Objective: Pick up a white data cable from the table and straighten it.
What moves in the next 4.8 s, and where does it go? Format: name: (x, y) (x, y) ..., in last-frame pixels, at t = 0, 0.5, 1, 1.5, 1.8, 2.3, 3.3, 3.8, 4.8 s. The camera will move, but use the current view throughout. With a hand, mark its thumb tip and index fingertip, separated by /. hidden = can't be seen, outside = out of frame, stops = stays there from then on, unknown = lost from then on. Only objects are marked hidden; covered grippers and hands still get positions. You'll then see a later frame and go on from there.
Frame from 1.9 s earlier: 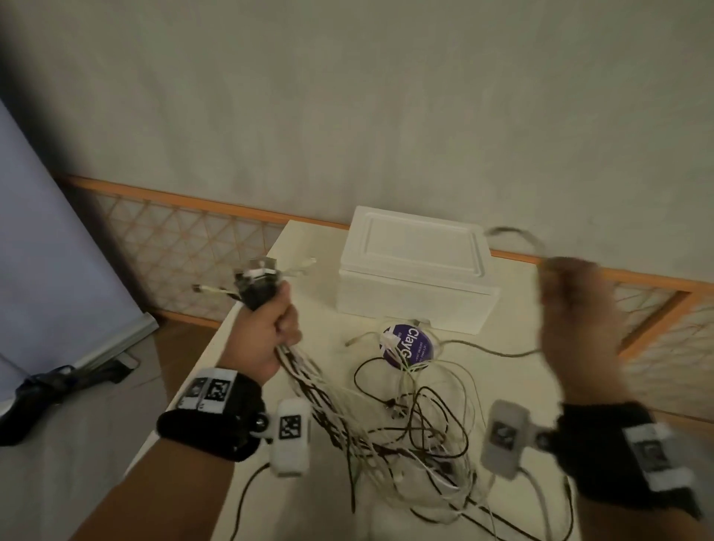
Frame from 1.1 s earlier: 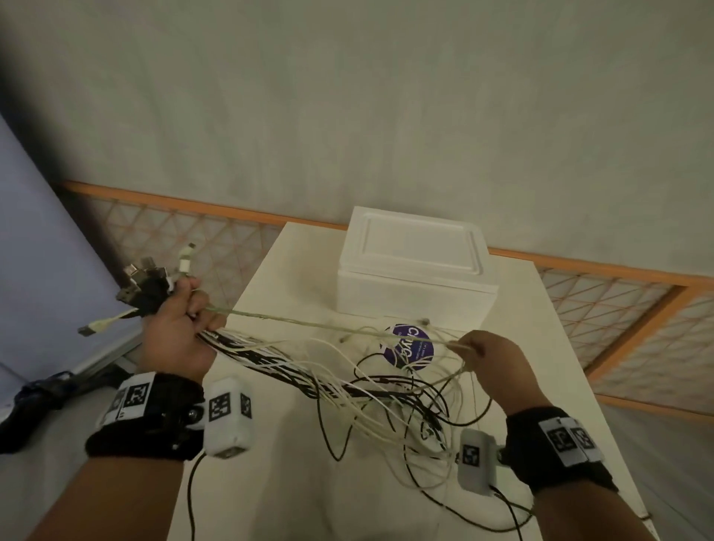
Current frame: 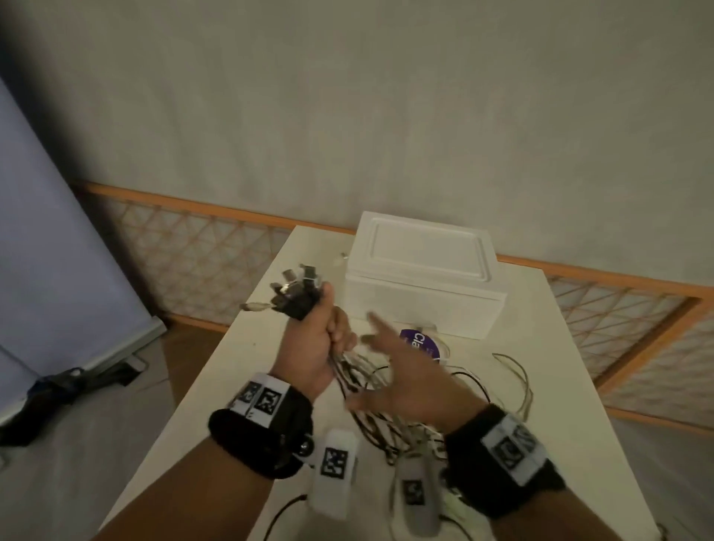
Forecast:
bundle of black and white data cables: (374, 422) (397, 439) (417, 437) (418, 434) (410, 438) (411, 438) (432, 411) (381, 418) (376, 424)
left hand: (330, 283)/(330, 327) (388, 336)/(386, 333) (336, 316)/(340, 305) (344, 338)/(344, 328) (371, 359)/(375, 351) (403, 410)/(411, 382) (389, 346)/(393, 353) (390, 346)/(390, 339) (396, 385)/(396, 383)
right hand: (344, 402)/(366, 318) (348, 389)/(350, 331) (363, 353)/(369, 365) (367, 351)/(375, 362) (354, 364)/(356, 369) (358, 377)/(354, 375) (352, 381)/(340, 368) (377, 313)/(377, 279) (346, 322)/(336, 305)

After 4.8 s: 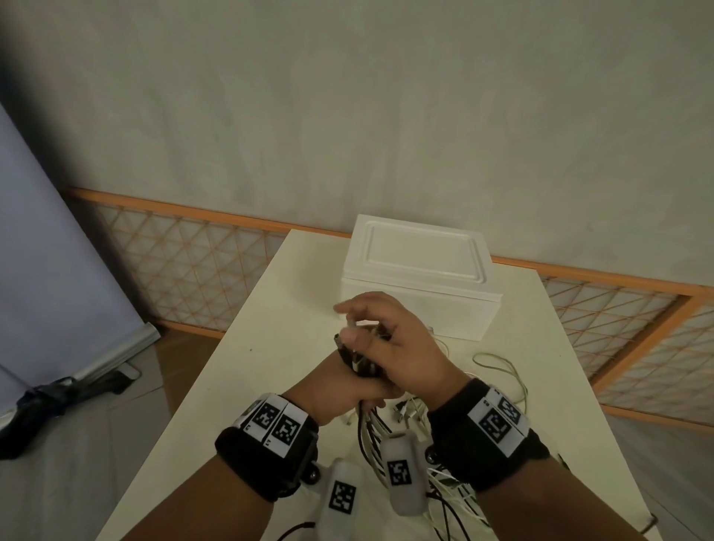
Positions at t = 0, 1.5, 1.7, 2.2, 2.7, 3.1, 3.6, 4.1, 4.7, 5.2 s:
bundle of black and white data cables: (377, 429) (380, 438) (378, 436) (377, 435) (390, 427) (408, 438) (411, 434) (410, 435) (410, 426) (401, 425)
left hand: (395, 389)/(395, 387) (383, 378)/(387, 378) (381, 372)/(384, 375) (395, 389)/(389, 397) (392, 330)/(372, 313) (392, 353)/(369, 317) (353, 331)/(361, 318) (360, 339)/(378, 308) (367, 332)/(366, 326) (379, 355)/(368, 293)
right hand: (345, 328)/(334, 310) (368, 361)/(353, 359) (353, 359)/(350, 351) (341, 344)/(327, 338) (358, 379)/(351, 319) (343, 375)/(339, 334) (353, 358)/(358, 359) (349, 367)/(353, 356) (354, 361)/(350, 345) (342, 350)/(344, 363)

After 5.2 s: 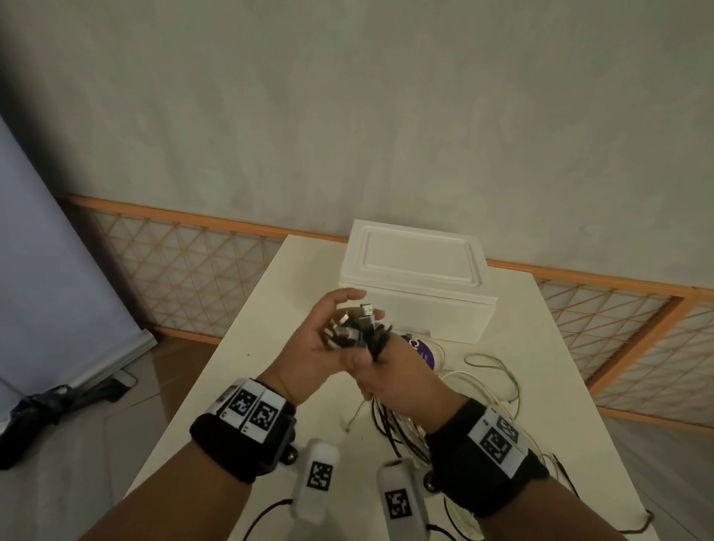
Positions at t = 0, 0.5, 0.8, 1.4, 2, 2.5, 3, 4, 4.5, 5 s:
bundle of black and white data cables: (397, 426) (395, 425) (395, 426) (398, 425) (406, 425) (403, 430) (403, 436) (376, 425) (374, 425) (393, 426)
left hand: (375, 358)/(364, 297) (381, 338)/(388, 325) (373, 329)/(380, 324) (346, 301)/(370, 319) (377, 362)/(394, 335) (390, 393)/(391, 358) (367, 342)/(365, 327) (390, 357)/(398, 366) (401, 385)/(390, 396) (368, 316)/(366, 361)
right hand: (339, 353)/(341, 366) (342, 375)/(344, 376) (335, 375)/(338, 373) (343, 367)/(350, 366) (341, 354)/(345, 356) (342, 401)/(332, 379) (340, 377)/(351, 395) (357, 304)/(345, 321) (338, 331)/(330, 338) (334, 376)/(351, 320)

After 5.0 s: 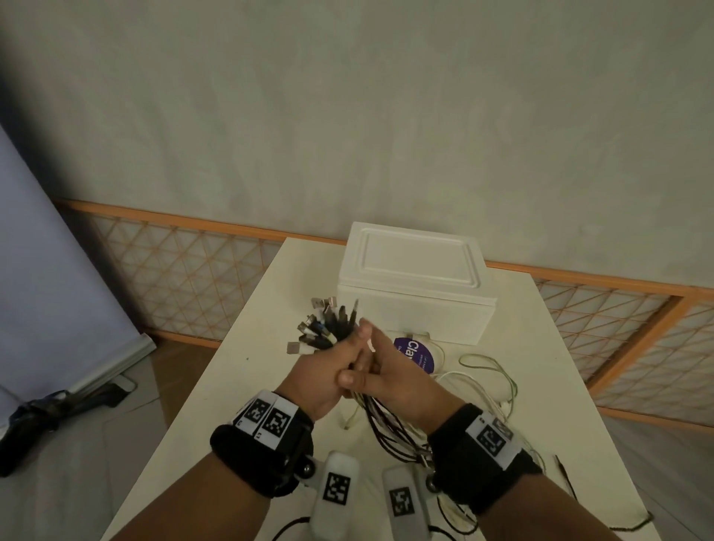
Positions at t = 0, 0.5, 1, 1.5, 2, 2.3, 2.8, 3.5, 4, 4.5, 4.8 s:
bundle of black and white data cables: (393, 429) (417, 415) (407, 400) (408, 419) (378, 412) (402, 370) (399, 377) (367, 389) (390, 429) (418, 410) (409, 412)
left hand: (366, 319)/(365, 364) (332, 305)/(330, 330) (285, 304)/(278, 332) (289, 314)/(283, 344) (232, 282)/(232, 318) (227, 262)/(231, 298) (202, 278)/(211, 306) (148, 289)/(157, 315) (321, 302)/(311, 326) (307, 303)/(306, 338) (270, 299)/(268, 333)
right hand: (333, 380)/(350, 323) (349, 389)/(361, 394) (457, 424)/(469, 425) (434, 405)/(438, 376) (433, 456)/(438, 445) (510, 438)/(511, 376) (490, 402)/(514, 328) (484, 435)/(484, 364) (459, 389)/(448, 380) (387, 430)/(375, 392) (466, 452)/(426, 410)

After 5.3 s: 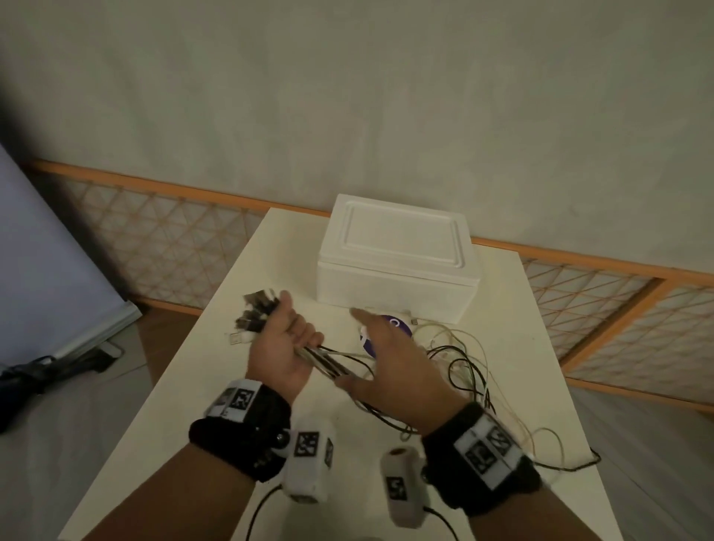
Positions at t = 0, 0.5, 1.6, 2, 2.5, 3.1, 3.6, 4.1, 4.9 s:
bundle of black and white data cables: (374, 396) (372, 362) (395, 375) (438, 392) (450, 399) (403, 377) (382, 361) (372, 372) (350, 369)
left hand: (289, 292)/(287, 324) (259, 336)/(260, 339) (345, 402)/(323, 403) (331, 369)/(327, 368) (330, 364)/(327, 362) (314, 364)/(306, 366) (316, 432)/(328, 367) (377, 393)/(365, 402) (364, 338)/(388, 298)
right hand: (335, 379)/(348, 315) (336, 364)/(355, 367) (373, 384)/(390, 380) (351, 392)/(338, 344) (344, 368)/(347, 353) (380, 380)/(388, 389) (388, 352)/(395, 360) (390, 360)/(391, 348) (341, 362)/(328, 343)

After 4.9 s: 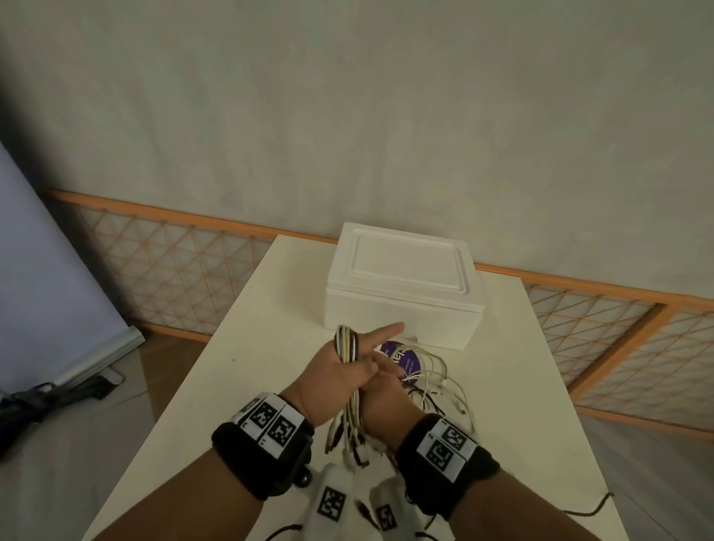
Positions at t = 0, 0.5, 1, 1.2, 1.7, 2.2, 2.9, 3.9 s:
bundle of black and white data cables: (363, 396) (371, 393) (355, 415) (365, 414) (359, 393) (332, 356) (353, 380) (338, 375)
left hand: (376, 365)/(399, 325) (347, 367)/(365, 329) (353, 402)/(352, 356) (339, 439)/(317, 402) (320, 380)/(311, 375) (274, 335)/(263, 340) (341, 360)/(333, 356) (291, 368)/(279, 370)
right hand: (352, 389)/(338, 370) (351, 418)/(355, 415) (366, 426)/(369, 425) (397, 433)/(400, 423) (381, 376)/(388, 385) (462, 472)/(478, 452) (344, 407)/(331, 411) (386, 386)/(389, 381)

